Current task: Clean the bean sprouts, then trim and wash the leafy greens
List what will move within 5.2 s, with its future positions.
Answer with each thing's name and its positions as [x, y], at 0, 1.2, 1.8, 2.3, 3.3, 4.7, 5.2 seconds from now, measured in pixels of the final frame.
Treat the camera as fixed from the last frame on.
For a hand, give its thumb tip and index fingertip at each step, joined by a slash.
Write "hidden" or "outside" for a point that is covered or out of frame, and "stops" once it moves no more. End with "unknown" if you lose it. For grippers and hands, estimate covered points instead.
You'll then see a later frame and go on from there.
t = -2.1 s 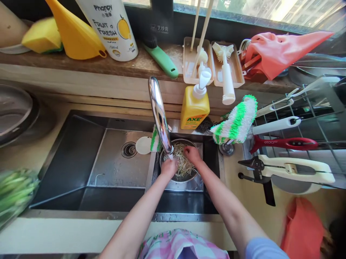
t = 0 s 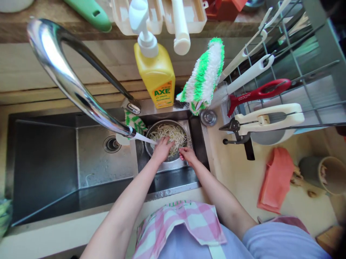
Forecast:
round steel colander: [167, 142] [168, 141] [160, 156] [121, 172] [165, 148] [170, 145] [170, 152]
pile of bean sprouts: [168, 138] [168, 140] [159, 157] [114, 175] [154, 152] [167, 145] [168, 151]
left hand: [169, 147]/[174, 142] [159, 155]/[155, 152] [144, 180]/[141, 173] [96, 213]/[91, 202] [145, 171]/[143, 162] [146, 162]/[146, 153] [149, 160]/[146, 150]
right hand: [178, 149]/[178, 150] [188, 171]/[190, 173] [201, 160]/[201, 161] [136, 139]/[138, 141] [164, 157]/[152, 137] [189, 150]/[187, 144] [188, 155]/[186, 150]

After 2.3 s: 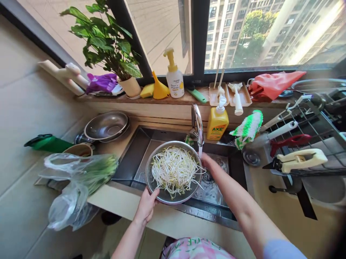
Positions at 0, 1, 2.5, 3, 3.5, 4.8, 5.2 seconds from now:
round steel colander: [174, 173] [208, 168] [211, 169] [209, 176] [210, 170] [195, 173] [193, 180]
pile of bean sprouts: [175, 170] [203, 165] [211, 166] [210, 172] [212, 166] [191, 171] [189, 178]
left hand: [162, 188]/[157, 181] [194, 176]/[192, 170] [194, 172]/[193, 166] [194, 172]/[193, 165] [194, 171]/[192, 162] [180, 187]/[179, 180] [176, 194]/[175, 183]
right hand: [191, 153]/[191, 156] [209, 172]/[205, 153] [230, 177]/[228, 173] [227, 183]/[225, 179] [232, 180]/[229, 172] [195, 138]/[196, 140] [197, 155]/[197, 155]

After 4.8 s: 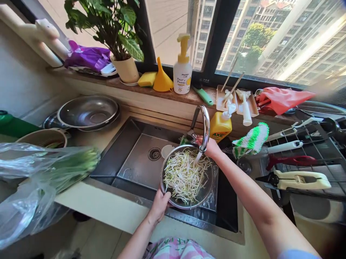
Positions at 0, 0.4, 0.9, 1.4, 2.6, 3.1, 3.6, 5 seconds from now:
round steel colander: [188, 177] [185, 185] [189, 189] [186, 186] [176, 196] [173, 197] [173, 197] [171, 200]
pile of bean sprouts: [185, 176] [182, 184] [186, 188] [184, 185] [173, 194] [172, 195] [169, 198] [169, 199]
left hand: [172, 193]/[171, 184] [167, 201]/[166, 187] [171, 205]/[171, 190] [169, 203]/[169, 188] [158, 213]/[157, 201] [152, 210]/[153, 199] [152, 209]/[153, 195] [167, 193]/[168, 197]
right hand: [194, 141]/[194, 143] [195, 160]/[194, 160] [192, 173]/[192, 175] [197, 172]/[196, 174] [192, 180]/[195, 183] [190, 194]/[192, 196] [174, 180]/[175, 182] [181, 182]/[178, 182]

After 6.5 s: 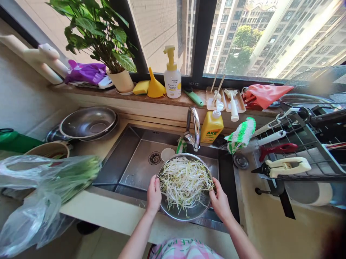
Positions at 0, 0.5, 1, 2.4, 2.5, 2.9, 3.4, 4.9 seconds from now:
round steel colander: [185, 187] [184, 190] [178, 196] [167, 196] stops
pile of bean sprouts: [184, 182] [183, 186] [178, 190] [172, 191] [173, 191] [178, 191] [169, 192] [167, 190]
left hand: [157, 179]/[159, 176] [154, 184]/[154, 178] [148, 189]/[149, 184] [145, 187]/[142, 177] [151, 186]/[149, 174] [163, 181]/[166, 174] [155, 176]/[158, 169] [175, 199]/[176, 195]
right hand: [211, 189]/[210, 178] [210, 195]/[210, 181] [206, 196]/[204, 184] [202, 190]/[200, 178] [201, 181]/[198, 174] [191, 172]/[189, 175] [185, 178]/[185, 175] [190, 196]/[189, 195]

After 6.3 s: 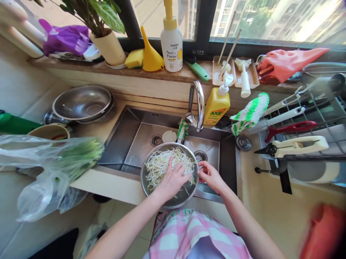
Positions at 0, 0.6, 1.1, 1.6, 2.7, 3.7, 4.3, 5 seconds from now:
pile of bean sprouts: [169, 168] [173, 170] [171, 172] [173, 174] [171, 171] [164, 174] [169, 172] [170, 174]
left hand: [185, 178]/[190, 176] [161, 185]/[174, 180] [178, 164]/[181, 161] [186, 156]/[185, 155] [178, 188]/[183, 174] [172, 176]/[172, 168] [174, 182]/[175, 182] [166, 173]/[169, 169]
right hand: [196, 172]/[197, 167] [199, 170]/[199, 166] [186, 158]/[187, 159] [192, 158]/[188, 156] [196, 167]/[193, 161] [175, 167]/[175, 167] [201, 156]/[202, 158] [176, 152]/[176, 152]

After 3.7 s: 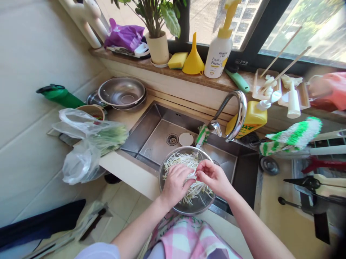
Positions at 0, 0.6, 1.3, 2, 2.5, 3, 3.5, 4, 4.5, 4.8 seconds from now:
left hand: [193, 180]/[194, 172] [193, 186]/[194, 187] [186, 175]/[189, 171] [193, 178]/[193, 183] [194, 181]/[194, 178] [197, 182]/[200, 180] [193, 184]/[193, 176] [191, 169]/[193, 163] [203, 188]/[200, 184] [177, 175]/[179, 172]
right hand: [199, 172]/[199, 172] [223, 167]/[223, 169] [197, 156]/[196, 156] [205, 166]/[201, 166] [198, 166]/[197, 168] [207, 181]/[203, 183] [228, 169]/[228, 167] [197, 163]/[196, 165] [217, 160]/[217, 161] [187, 153]/[186, 154]

